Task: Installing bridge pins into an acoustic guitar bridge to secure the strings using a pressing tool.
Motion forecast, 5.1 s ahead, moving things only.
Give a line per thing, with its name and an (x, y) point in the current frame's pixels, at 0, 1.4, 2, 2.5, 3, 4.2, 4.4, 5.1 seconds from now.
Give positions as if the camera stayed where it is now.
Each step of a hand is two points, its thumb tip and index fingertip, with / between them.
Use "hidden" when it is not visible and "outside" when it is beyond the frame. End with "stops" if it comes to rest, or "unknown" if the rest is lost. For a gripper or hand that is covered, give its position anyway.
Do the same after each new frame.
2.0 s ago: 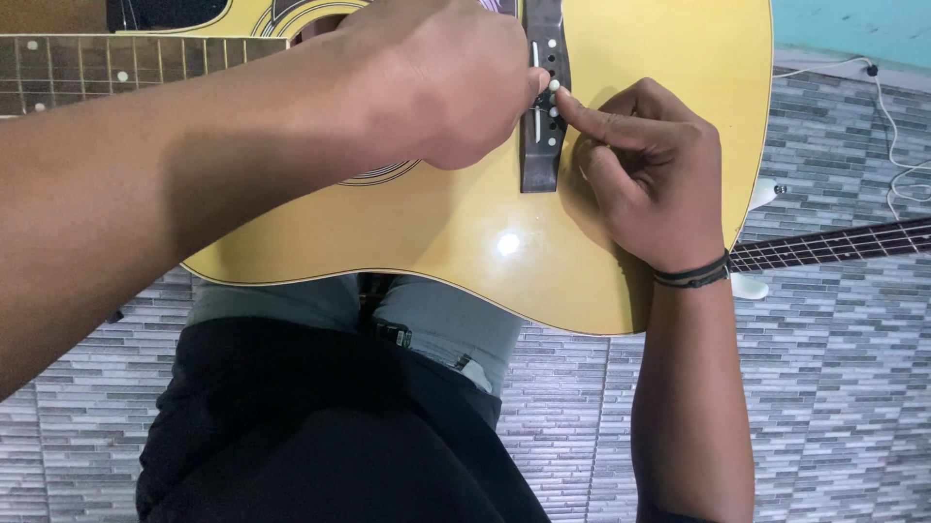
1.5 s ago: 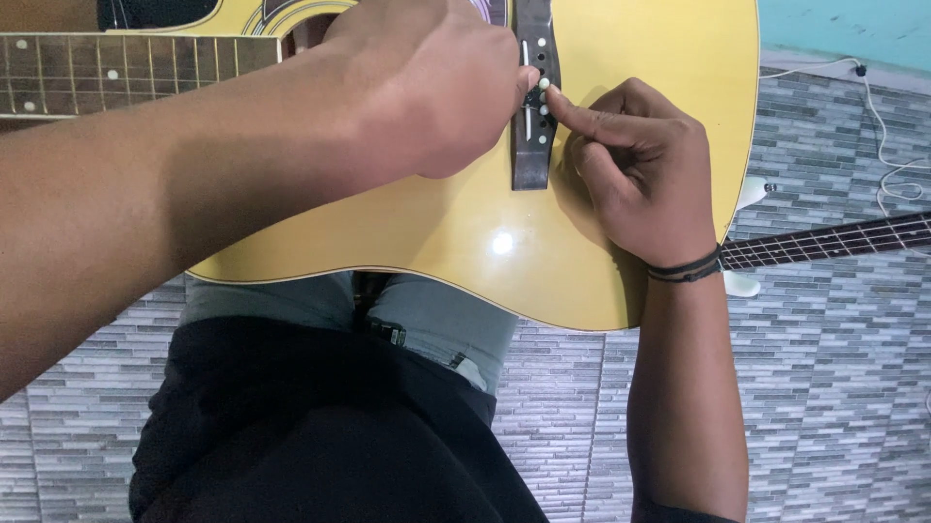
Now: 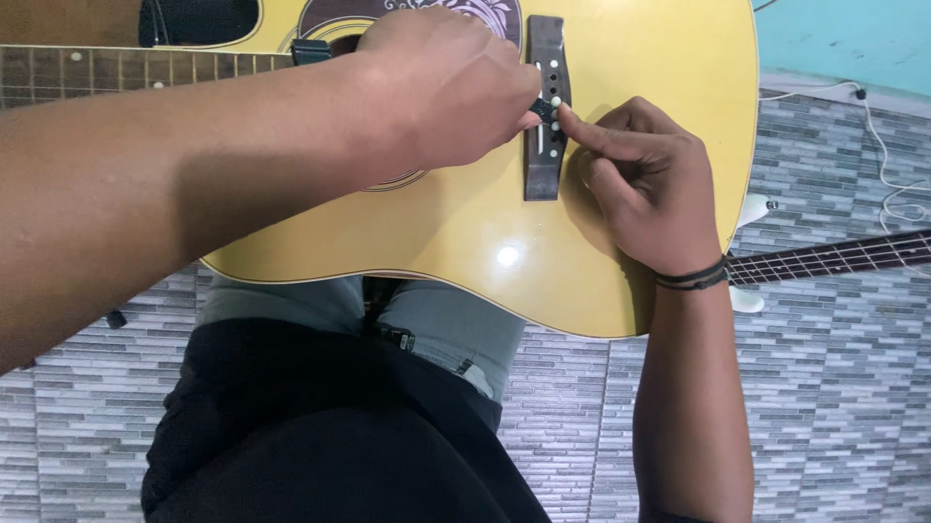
black string winder / pin puller tool: (422, 78) (425, 51) (424, 64) (427, 44) (424, 69) (422, 46) (422, 45) (494, 73)
left hand: (536, 112)/(491, 100) (480, 107)/(478, 133) (533, 105)/(483, 108) (484, 81)/(459, 118) (530, 99)/(493, 85) (482, 79)/(475, 57) (485, 81)/(480, 54) (528, 77)/(472, 89)
right hand: (598, 156)/(561, 117) (604, 144)/(562, 100) (606, 145)/(565, 102) (596, 146)/(556, 101) (596, 137)/(568, 95) (559, 93)/(581, 102) (539, 88)/(568, 93) (643, 69)/(643, 111)

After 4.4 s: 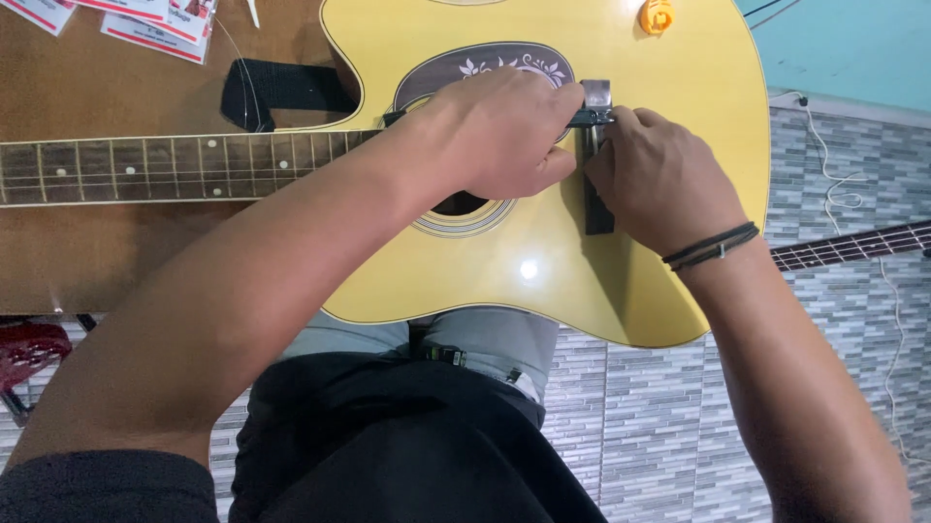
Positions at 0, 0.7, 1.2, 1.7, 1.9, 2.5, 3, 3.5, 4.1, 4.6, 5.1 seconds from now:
black string winder / pin puller tool: (502, 118) (558, 136) (594, 148) (590, 145) (596, 148) (507, 124) (506, 130) (505, 129) (591, 148) (515, 88) (517, 90)
left hand: (562, 149)/(548, 122) (595, 144)/(538, 150) (535, 135)/(531, 152) (585, 117)/(522, 140) (590, 119)/(524, 147) (543, 181)/(550, 173) (534, 165)/(533, 191) (596, 139)/(539, 168) (580, 115)/(558, 112) (608, 127)/(538, 124) (612, 123)/(543, 121)
right hand: (593, 146)/(617, 149) (691, 138)/(688, 168) (710, 141)/(703, 169) (713, 180)/(679, 191) (709, 183)/(679, 191) (696, 181)/(668, 192) (698, 186)/(671, 201) stops

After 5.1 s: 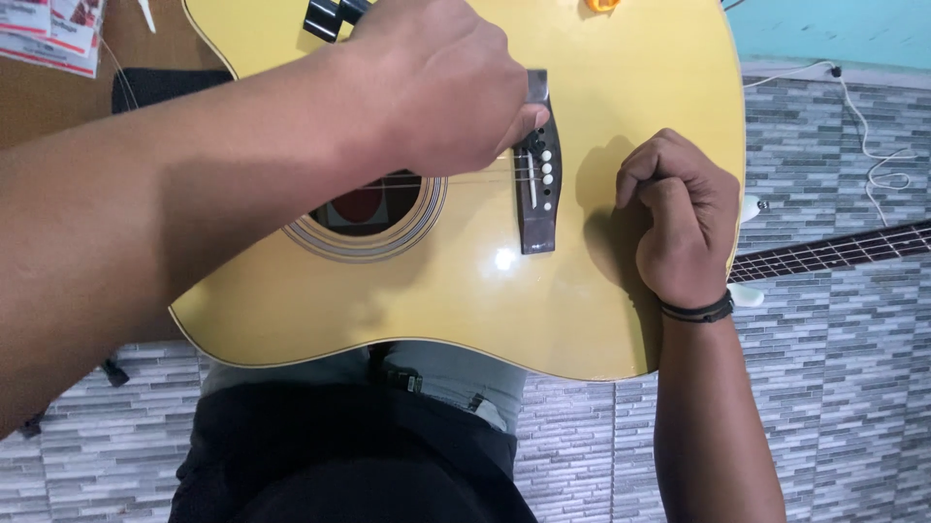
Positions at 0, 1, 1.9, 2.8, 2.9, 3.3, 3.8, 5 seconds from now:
black string winder / pin puller tool: (426, 80) (533, 140) (537, 131) (470, 53) (398, 86) (326, 247) (325, 228) (348, 247)
white bridge pin: (547, 155) (547, 155) (547, 155) (547, 155) (547, 155) (547, 155) (539, 147) outside
left hand: (542, 112)/(467, 115) (544, 127)/(457, 103) (549, 125)/(485, 121) (504, 44)/(372, 55) (462, 125)/(348, 144) (373, 303)/(301, 246) (366, 303)/(293, 192) (366, 306)/(300, 242)
right hand: (652, 186)/(623, 211) (651, 184)/(624, 209) (589, 163)/(572, 135) (573, 154)/(571, 121) (579, 147)/(570, 128) (567, 143)/(560, 137) (538, 148)/(554, 144) outside

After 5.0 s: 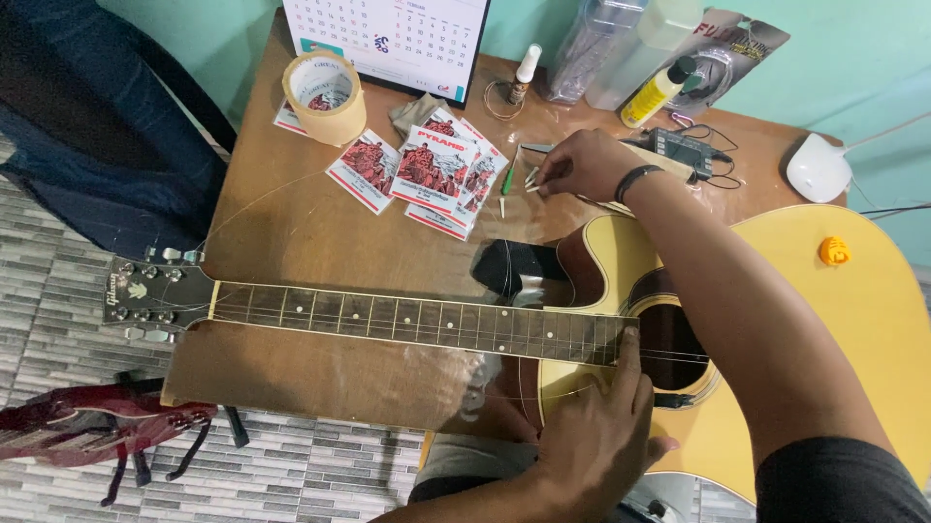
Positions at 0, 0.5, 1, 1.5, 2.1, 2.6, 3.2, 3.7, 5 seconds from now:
black string winder / pin puller tool: (662, 400) (648, 395) (753, 433) (760, 355) (777, 353) (766, 348) (755, 342) (787, 356) (757, 347)
left hand: (664, 444)/(629, 390) (677, 444)/(630, 359) (765, 441)/(722, 438) (805, 365)/(753, 375) (713, 354)/(742, 340) (724, 360)/(695, 368) (696, 335)/(731, 331) (777, 346)/(715, 360) (730, 331)/(746, 333)
right hand: (541, 192)/(539, 187) (799, 257)/(802, 256) (841, 398)/(840, 385) (843, 389)/(840, 384) (833, 379)/(833, 377) (825, 384)/(816, 364) (829, 384)/(810, 365) (839, 390)/(811, 366) (837, 390)/(811, 368)

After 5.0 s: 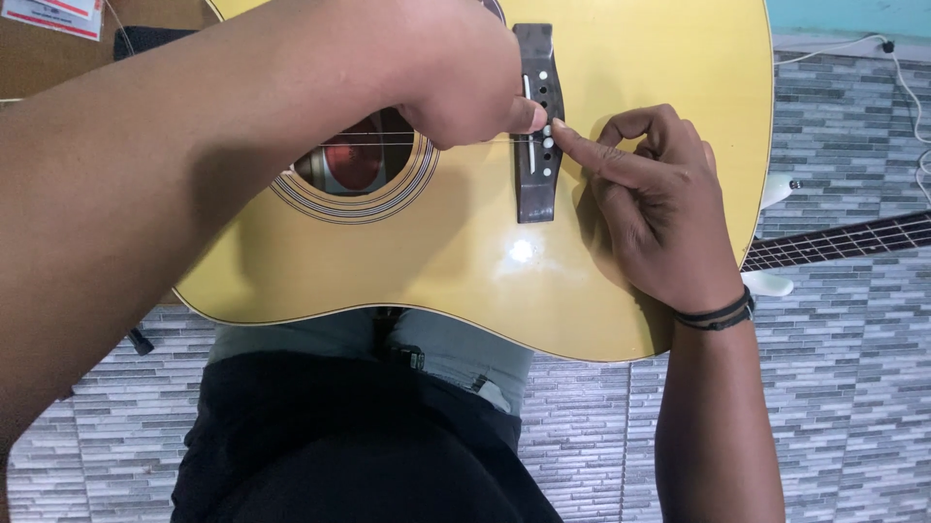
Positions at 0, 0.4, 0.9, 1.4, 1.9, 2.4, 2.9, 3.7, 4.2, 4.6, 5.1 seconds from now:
black string winder / pin puller tool: (535, 131) (539, 128) (525, 118) (537, 114) (540, 118) (544, 119) (544, 122) (483, 86) (442, 62) (451, 60) (450, 71)
left hand: (474, 107)/(534, 116) (544, 111)/(448, 137) (516, 105)/(480, 112) (541, 100)/(482, 117) (553, 108)/(486, 118) (556, 107)/(492, 106) (560, 116)/(497, 110) (574, 122)/(464, 79) (563, 66)/(500, 74) (576, 75)/(513, 45) (568, 72)/(511, 41)
right hand: (610, 164)/(560, 135) (625, 168)/(565, 131) (630, 174)/(596, 148) (607, 183)/(591, 153) (610, 182)/(584, 149) (607, 171)/(569, 138) (627, 180)/(572, 137) (634, 181)/(626, 175) (637, 184)/(627, 178) (639, 175)/(639, 162) (625, 165)/(630, 151)

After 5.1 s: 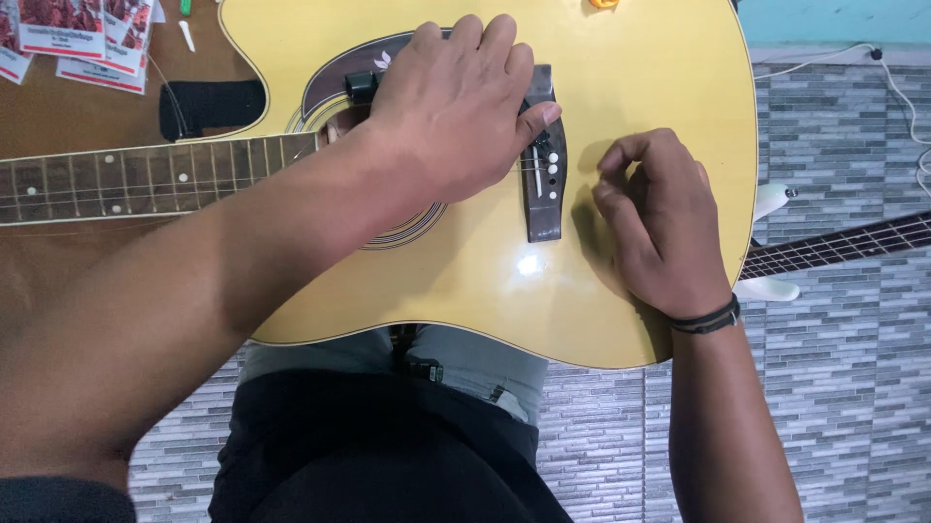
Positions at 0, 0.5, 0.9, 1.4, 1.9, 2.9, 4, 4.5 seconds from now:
black string winder / pin puller tool: (448, 110) (449, 97) (445, 93) (325, 159) (316, 169) (87, 255) (231, 211) (436, 152)
white bridge pin: (553, 157) (553, 157) (541, 161) (538, 153) (536, 145) outside outside outside
left hand: (553, 107)/(502, 82) (555, 87)/(501, 86) (540, 65)/(496, 78) (411, 151)/(375, 143) (389, 162)/(355, 151) (135, 315)/(102, 256) (267, 207)/(227, 215) (441, 178)/(423, 178)
right hand: (609, 188)/(612, 176) (585, 172)/(574, 155) (549, 169)/(563, 158) (541, 150)/(571, 167) (561, 123)/(589, 148) outside (571, 106)/(587, 111) (589, 166)/(594, 165)

